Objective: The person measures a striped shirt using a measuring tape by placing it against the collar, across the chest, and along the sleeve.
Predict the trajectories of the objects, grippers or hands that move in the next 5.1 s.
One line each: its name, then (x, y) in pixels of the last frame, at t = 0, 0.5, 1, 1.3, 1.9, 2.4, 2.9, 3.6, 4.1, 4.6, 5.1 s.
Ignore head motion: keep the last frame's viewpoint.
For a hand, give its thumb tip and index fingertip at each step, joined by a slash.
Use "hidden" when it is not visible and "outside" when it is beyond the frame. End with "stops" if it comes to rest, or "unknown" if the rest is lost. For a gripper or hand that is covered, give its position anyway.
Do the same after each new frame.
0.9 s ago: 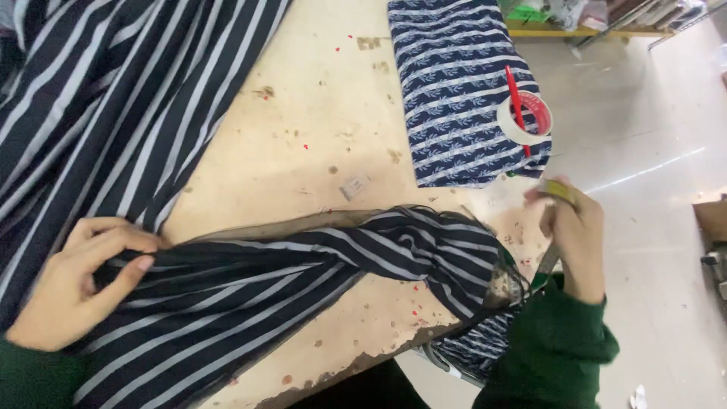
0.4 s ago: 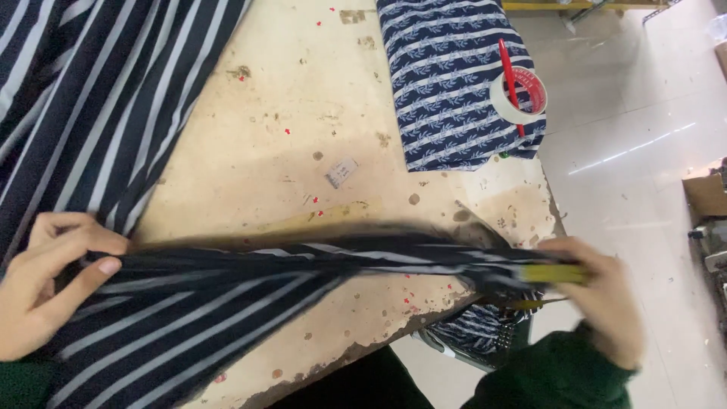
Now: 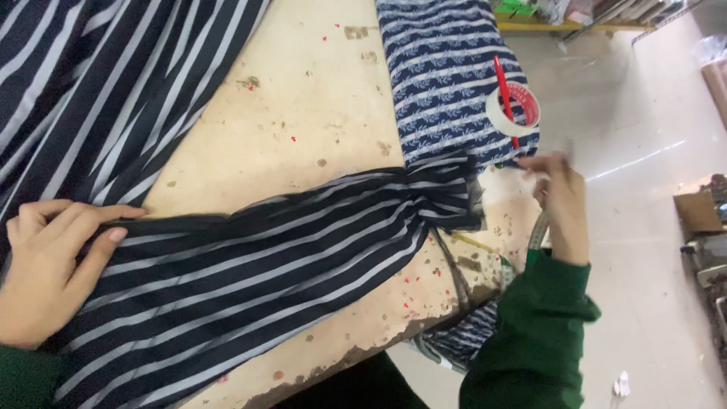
black and white striped shirt: (97, 180) (94, 180) (93, 176) (72, 175) (16, 191) (60, 175) (45, 184) (30, 188) (41, 175) (24, 180) (25, 184)
measuring tape: (540, 227) (515, 210) (478, 175) (521, 172) (542, 203) (523, 179) (494, 184) (504, 194) (529, 176) (457, 214) (503, 234)
left hand: (121, 229)/(142, 217) (139, 251)/(135, 214) (160, 266)/(148, 216) (165, 271)/(141, 220) (114, 248)/(120, 237) (112, 277)/(97, 240) (146, 341)/(96, 228) (106, 263)/(107, 229) (108, 243)/(117, 229) (107, 252)/(111, 238) (109, 258)/(107, 243)
right hand: (549, 160)/(520, 166) (480, 214)/(486, 211) (463, 161)/(469, 166) (524, 172)/(530, 161) (560, 190)/(551, 195) (532, 187)/(530, 196) (502, 172)/(505, 168) (506, 162)/(519, 186) (521, 152)/(519, 157) (455, 198)/(448, 186) (506, 198)/(502, 194)

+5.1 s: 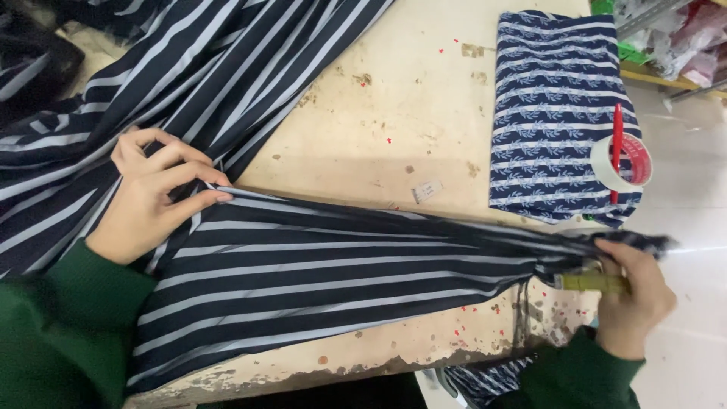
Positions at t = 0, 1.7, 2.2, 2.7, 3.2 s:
black and white striped shirt: (187, 119) (126, 219) (140, 207) (150, 202) (168, 171)
measuring tape: (591, 282) (304, 263) (117, 397) (127, 391) (227, 397)
left hand: (227, 200)/(229, 186) outside outside (101, 399)/(75, 382) (117, 376)/(92, 374)
right hand: (604, 246)/(602, 241) (331, 272)/(312, 264) (129, 393)/(122, 389) (125, 389)/(128, 387) outside

